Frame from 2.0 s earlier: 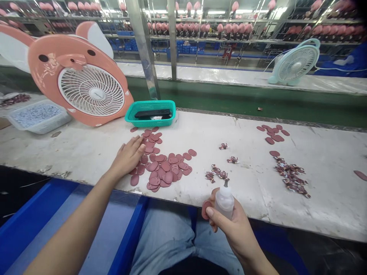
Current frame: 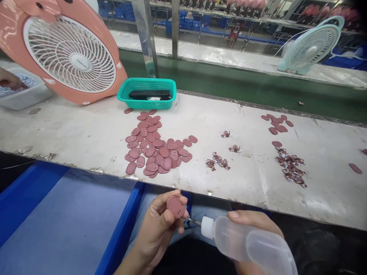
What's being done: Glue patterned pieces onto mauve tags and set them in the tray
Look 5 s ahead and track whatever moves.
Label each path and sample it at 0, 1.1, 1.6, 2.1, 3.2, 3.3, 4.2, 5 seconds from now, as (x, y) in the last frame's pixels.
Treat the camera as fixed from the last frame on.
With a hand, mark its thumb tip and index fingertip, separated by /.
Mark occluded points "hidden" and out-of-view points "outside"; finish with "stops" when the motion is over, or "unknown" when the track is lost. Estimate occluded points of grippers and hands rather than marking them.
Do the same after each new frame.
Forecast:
translucent glue bottle: (247, 241) (240, 240) (240, 238) (244, 239) (203, 127) (205, 132) (209, 134) (209, 134)
mauve oval tag: (175, 206) (177, 208) (176, 209) (176, 211) (166, 201) (165, 201) (183, 210) (183, 213)
small patterned piece: (235, 148) (235, 148) (235, 148) (235, 148) (235, 148) (235, 148) (211, 186) (192, 212)
left hand: (171, 212)/(177, 193) (176, 214)/(178, 195) (176, 216)/(178, 197) (175, 219)/(177, 197) (169, 205)/(165, 185) (167, 207)/(164, 186) (185, 205)/(186, 194) (180, 207)/(189, 206)
right hand: (250, 262)/(232, 217) (237, 262)/(229, 215) (232, 253)/(228, 212) (240, 253)/(233, 209) (199, 134)/(203, 122) (202, 138)/(208, 122) (215, 189)/(210, 182) (196, 218)/(189, 215)

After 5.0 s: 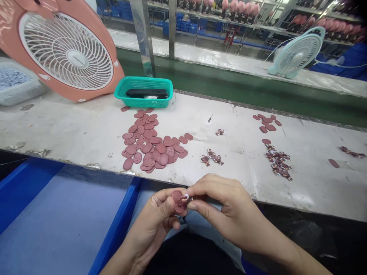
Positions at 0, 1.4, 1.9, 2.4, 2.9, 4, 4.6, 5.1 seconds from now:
mauve oval tag: (178, 202) (177, 203) (177, 204) (172, 201) (167, 198) (128, 188) hidden hidden
small patterned piece: (186, 199) (183, 207) (182, 210) (175, 205) (171, 198) (120, 196) hidden hidden
left hand: (176, 195)/(184, 196) (180, 200)/(183, 199) (179, 199)/(183, 200) (173, 198)/(177, 194) (162, 194)/(168, 196) (122, 196)/(122, 198) (90, 170)/(87, 170) (91, 170)/(87, 170)
right hand: (190, 204)/(184, 202) (189, 210)/(181, 211) (189, 213)/(179, 213) (182, 207)/(174, 206) (177, 204)/(168, 193) (129, 210)/(123, 205) (177, 187)/(168, 187) (180, 181)/(173, 179)

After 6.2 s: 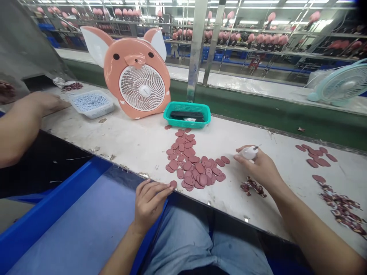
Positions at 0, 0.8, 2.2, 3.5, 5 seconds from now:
translucent glue bottle: (248, 155) (246, 249) hidden (325, 269) hidden
mauve oval tag: (173, 184) hidden (228, 224) (231, 227) hidden
left hand: (166, 191)/(173, 191) (233, 258)/(230, 274) (228, 224)/(224, 214) (232, 226)/(226, 216) unknown
right hand: (235, 156)/(239, 153) (240, 266)/(229, 237) unknown

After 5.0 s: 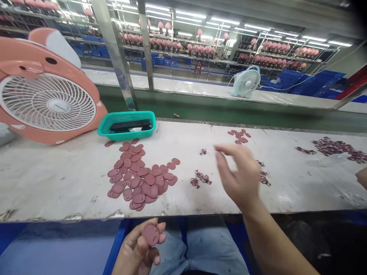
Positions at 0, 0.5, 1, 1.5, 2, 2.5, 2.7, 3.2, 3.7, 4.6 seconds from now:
mauve oval tag: hidden hidden (132, 231) (150, 268) (155, 269) (158, 266) (158, 265) (157, 260) (155, 264) (156, 251)
small patterned piece: (177, 115) (173, 117) (169, 119) (157, 258) outside (155, 274) outside outside outside (148, 263)
right hand: (213, 151)/(213, 142) (178, 113)/(181, 112) (172, 119)/(169, 122) (171, 250)/(161, 240) (169, 268)/(151, 260) (170, 269)/(150, 271) (170, 269)/(149, 273) (168, 267)/outside (170, 274)/outside (166, 258)/(151, 260)

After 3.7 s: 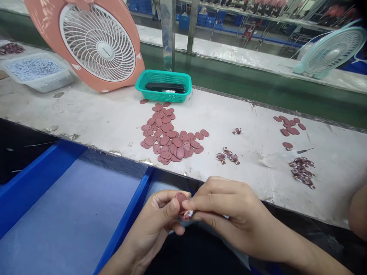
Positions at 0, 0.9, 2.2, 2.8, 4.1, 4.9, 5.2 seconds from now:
mauve oval tag: (181, 203) (182, 195) (182, 194) (179, 195) (119, 175) hidden hidden
small patterned piece: (187, 214) (185, 197) (187, 197) (182, 196) (114, 182) hidden hidden
left hand: (181, 200)/(188, 202) (184, 189)/(190, 195) (182, 189)/(184, 194) (173, 187)/(180, 196) (114, 177)/(117, 180) (113, 157)/(109, 157) unknown
right hand: (197, 215)/(181, 213) (192, 202)/(180, 199) (189, 198)/(178, 198) (191, 203)/(181, 189) (152, 211)/(147, 207) (181, 186)/(173, 186) (189, 187)/(180, 184)

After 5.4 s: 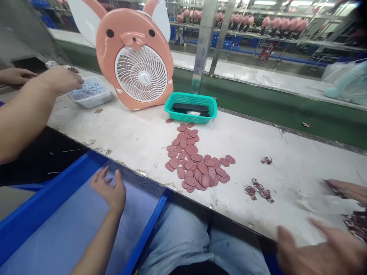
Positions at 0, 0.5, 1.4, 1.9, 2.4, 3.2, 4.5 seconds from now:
translucent glue bottle: (317, 205) (317, 205) (302, 191) (267, 223) (316, 248) outside outside
mauve oval tag: hidden hidden (206, 175) (245, 247) (225, 238) stops
left hand: (123, 171)/(111, 166) (182, 193)/(189, 186) (205, 180)/(207, 180) outside/(249, 241) (230, 244)/(224, 223) (232, 243)/(228, 220) (233, 242)/(227, 221)

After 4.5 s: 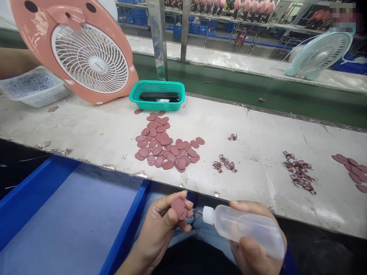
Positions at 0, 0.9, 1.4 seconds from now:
translucent glue bottle: (245, 230) (267, 135) (256, 131)
mauve oval tag: (179, 208) (170, 200) hidden
left hand: (178, 210)/(184, 195) (168, 201)/(170, 186) unknown
right hand: (245, 240)/(237, 207) (262, 141)/(253, 132) (254, 128)/(257, 126)

